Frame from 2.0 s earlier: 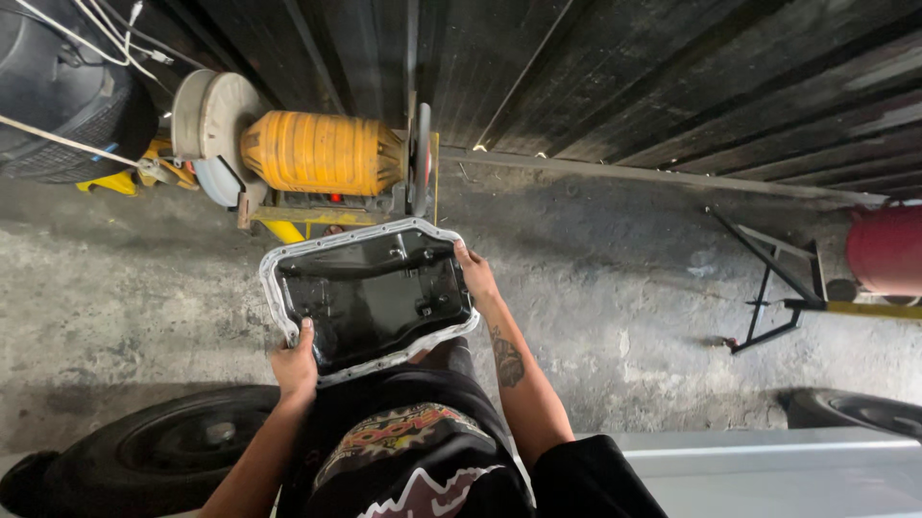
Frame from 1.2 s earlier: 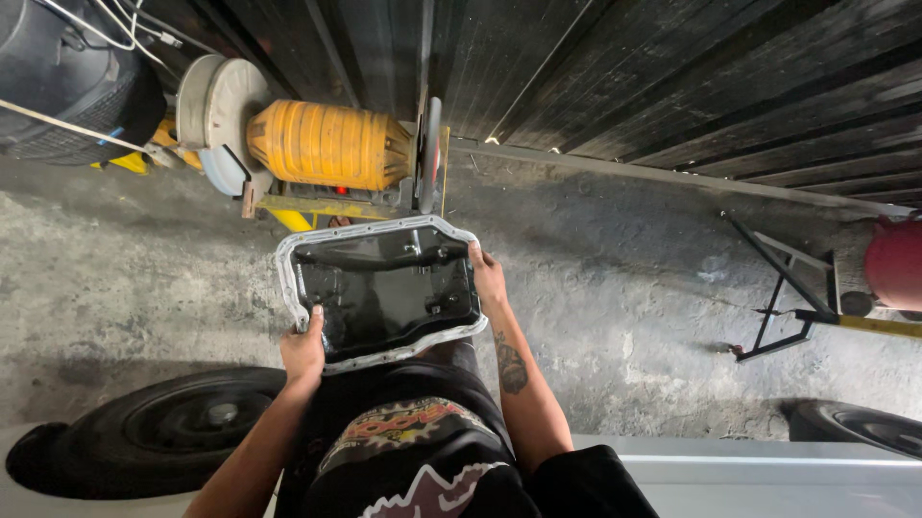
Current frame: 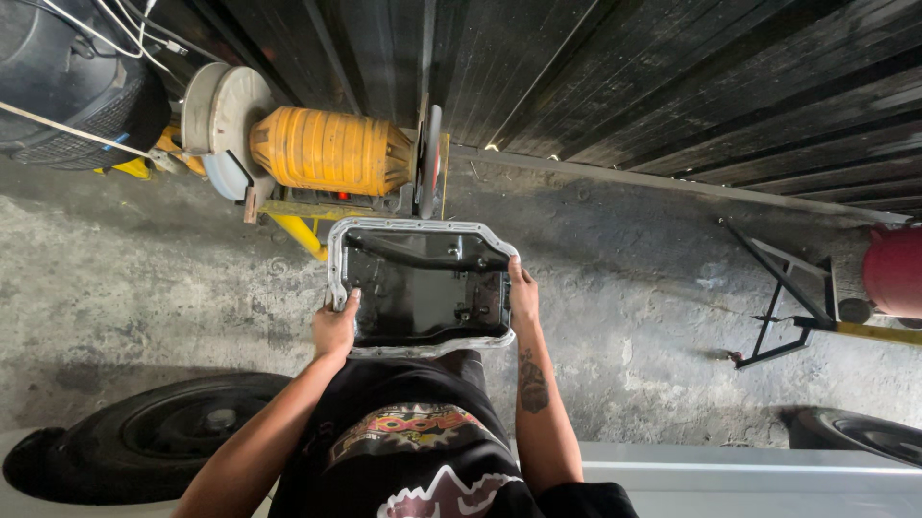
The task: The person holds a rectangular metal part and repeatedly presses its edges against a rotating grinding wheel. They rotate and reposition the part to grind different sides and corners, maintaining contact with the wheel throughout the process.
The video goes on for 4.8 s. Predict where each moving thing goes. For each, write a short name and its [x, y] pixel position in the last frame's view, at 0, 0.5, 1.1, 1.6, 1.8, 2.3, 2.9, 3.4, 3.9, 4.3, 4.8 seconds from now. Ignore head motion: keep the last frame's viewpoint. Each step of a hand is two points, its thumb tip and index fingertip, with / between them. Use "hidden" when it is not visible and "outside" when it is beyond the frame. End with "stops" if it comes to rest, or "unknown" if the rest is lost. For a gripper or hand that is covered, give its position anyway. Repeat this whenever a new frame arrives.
black metal oil pan with silver rim: [422, 288] [444, 292] [466, 304] [470, 308] [456, 297] [418, 281] [386, 289] [367, 291] [355, 293] [347, 294] [386, 284]
left hand: [357, 292]/[351, 313] [378, 289]/[374, 308] [400, 293]/[394, 308] [405, 293]/[395, 313] [390, 288]/[382, 309] [350, 292]/[348, 316] [322, 312]/[324, 339] [303, 321]/[313, 343] [293, 325]/[299, 346] [287, 328]/[295, 351] [317, 303]/[316, 327]
right hand: [516, 258]/[506, 261] [541, 275]/[528, 276] [561, 301]/[548, 299] [565, 310]/[549, 308] [553, 288]/[538, 287] [506, 247]/[502, 251] [466, 236]/[469, 243] [441, 231]/[445, 235] [427, 228]/[438, 230] [415, 226]/[422, 234] [466, 244]/[462, 250]

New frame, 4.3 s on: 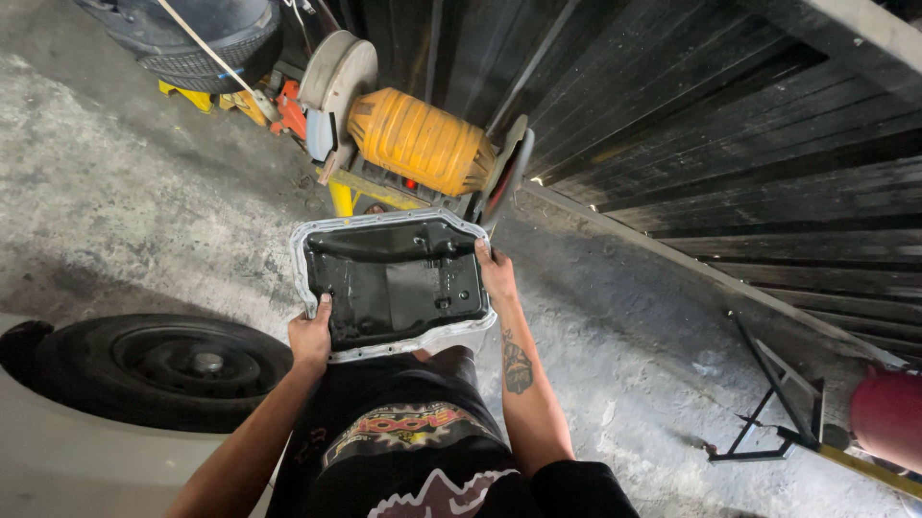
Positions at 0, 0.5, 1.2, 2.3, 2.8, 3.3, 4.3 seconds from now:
black metal oil pan with silver rim: [393, 283] [431, 286] [524, 354] [466, 337] [402, 321] [399, 318] [420, 319]
left hand: [327, 298]/[326, 322] [364, 284]/[353, 306] [467, 301]/[438, 311] [426, 315]/[415, 293] [362, 291]/[362, 277] [359, 285]/[359, 276] [384, 287]/[383, 279]
right hand: [479, 242]/[478, 251] [519, 274]/[509, 277] [620, 384]/[618, 356] [541, 344]/[545, 338] [468, 323]/[464, 312] [462, 322]/[471, 313] [479, 334]/[486, 325]

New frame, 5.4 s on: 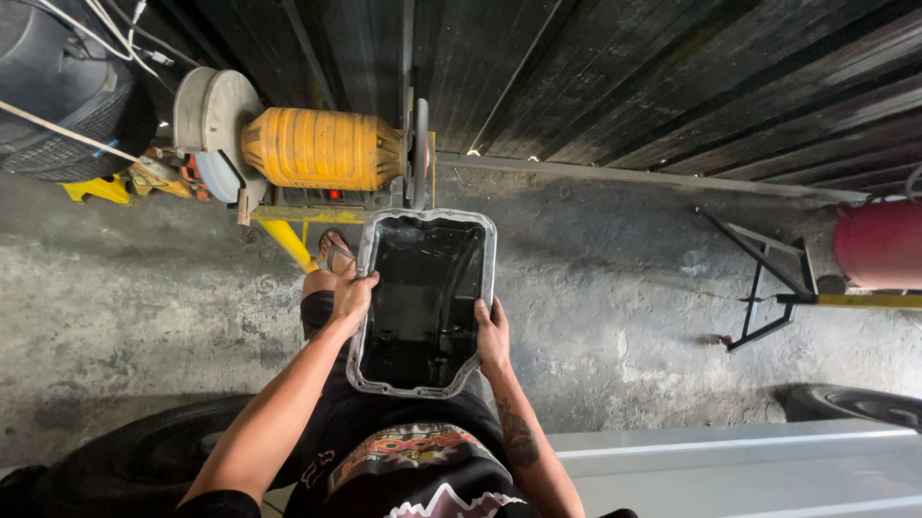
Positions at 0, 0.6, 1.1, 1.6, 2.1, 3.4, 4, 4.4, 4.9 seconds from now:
black metal oil pan with silver rim: [424, 302] [440, 305] [450, 305] [452, 306] [426, 301] [390, 305] [390, 302] [393, 287] [394, 290]
left hand: [376, 274]/[376, 266] [397, 274]/[395, 261] [404, 275]/[400, 254] [410, 273]/[409, 263] [380, 273]/[378, 262] [338, 291]/[332, 283] [333, 293]/[326, 277] [335, 272]/[328, 265] [336, 278]/[328, 274]
right hand: [479, 302]/[482, 291] [497, 311]/[498, 302] [505, 316]/[509, 304] [507, 318]/[509, 307] [482, 302]/[482, 292] [447, 293]/[452, 283] [441, 281]/[450, 255] [448, 268]/[449, 247] [450, 276]/[452, 255]

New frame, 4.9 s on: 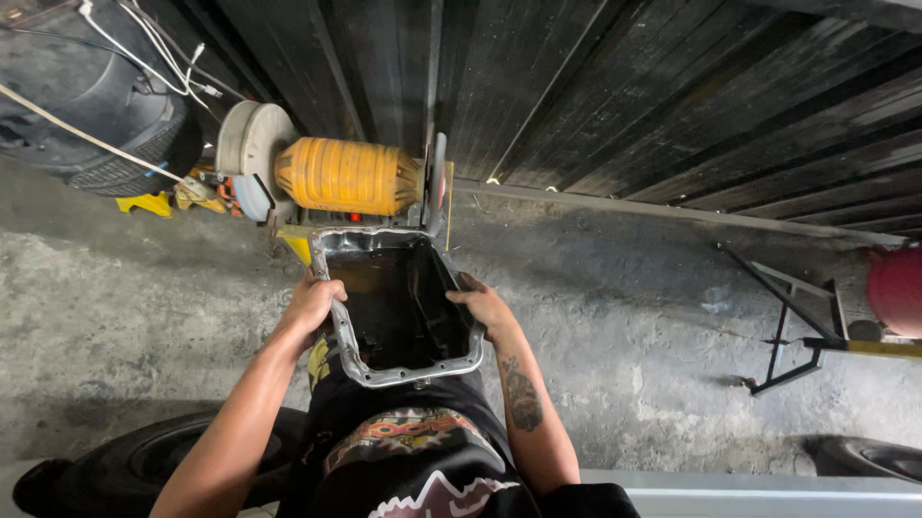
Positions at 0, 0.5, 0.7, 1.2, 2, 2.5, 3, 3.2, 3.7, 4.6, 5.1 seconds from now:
black metal oil pan with silver rim: [396, 305] [396, 306] [401, 296] [412, 293] [401, 298] [402, 314] [400, 301] [402, 299] [398, 314] [404, 313] [406, 315]
left hand: [341, 291]/[334, 286] [338, 294]/[334, 286] [347, 277]/[343, 280] [361, 274]/[357, 274] [349, 276]/[344, 278] [345, 294]/[339, 289] [342, 284]/[339, 283] [346, 283]/[342, 276] [340, 298]/[336, 294] [348, 300]/[343, 293] [350, 296]/[347, 296]

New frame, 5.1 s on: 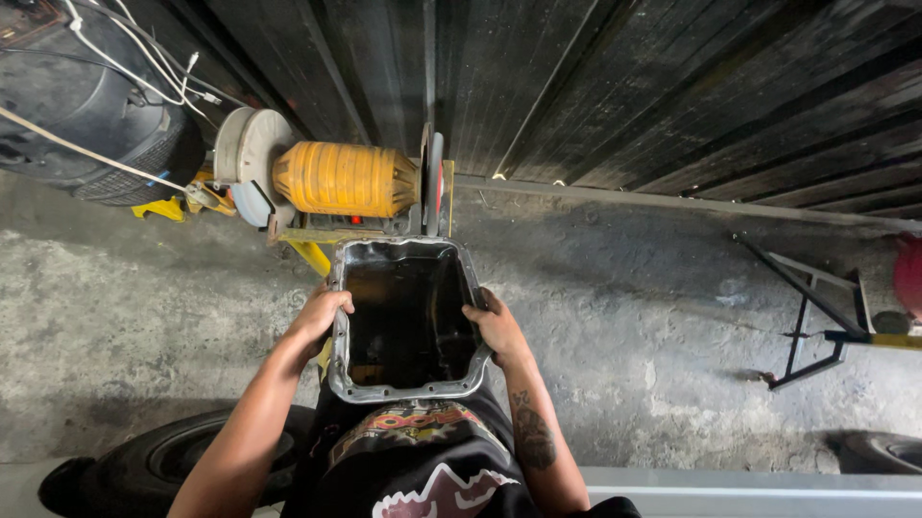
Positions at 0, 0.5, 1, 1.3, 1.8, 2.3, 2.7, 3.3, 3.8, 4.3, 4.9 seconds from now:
black metal oil pan with silver rim: [408, 319] [404, 310] [412, 305] [423, 297] [417, 285] [433, 284] [438, 285] [408, 289] [423, 300] [410, 299] [413, 306]
left hand: [351, 302]/[349, 302] [347, 296]/[344, 298] [353, 289]/[350, 286] [368, 274]/[367, 284] [357, 262]/[358, 267] [375, 259]/[375, 263] [385, 257]/[384, 264] [349, 272]/[347, 279] [364, 281]/[361, 288] [352, 279]/[348, 286] [357, 285]/[353, 290]
right hand: [466, 306]/[472, 288] [461, 298]/[472, 282] [469, 295]/[479, 280] [478, 296]/[479, 280] [476, 288]/[468, 281] [492, 290]/[478, 277] [499, 291]/[485, 279] [472, 293]/[463, 273] [485, 307]/[473, 285] [475, 307]/[476, 280] [477, 316]/[470, 292]

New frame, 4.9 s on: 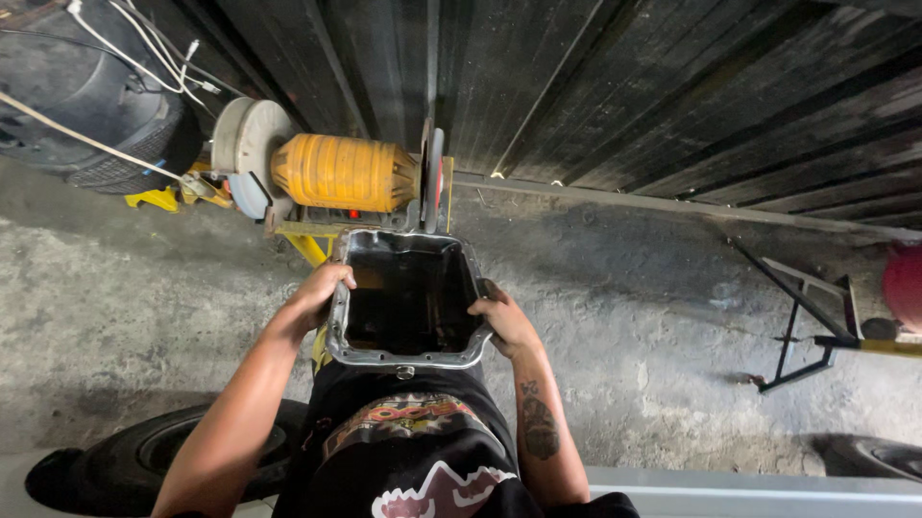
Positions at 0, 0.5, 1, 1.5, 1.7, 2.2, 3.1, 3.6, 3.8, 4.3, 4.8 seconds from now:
black metal oil pan with silver rim: [408, 299] [403, 302] [412, 305] [428, 293] [429, 294] [429, 287] [431, 281] [431, 281] [429, 281] [444, 284] [428, 287]
left hand: [351, 279]/[347, 285] [349, 284]/[344, 288] [360, 282]/[359, 289] [375, 274]/[371, 281] [377, 276]/[369, 281] [376, 267]/[372, 274] [379, 260]/[375, 263] [380, 261]/[376, 267] [376, 259]/[372, 265] [386, 262]/[380, 269] [377, 265]/[370, 273]
right hand: [472, 307]/[465, 284] [467, 311]/[465, 280] [475, 312]/[472, 284] [491, 303]/[492, 276] [493, 303]/[494, 276] [491, 298]/[483, 276] [493, 291]/[484, 276] [494, 292]/[487, 274] [491, 292]/[483, 275] [502, 296]/[494, 279] [491, 297]/[485, 275]

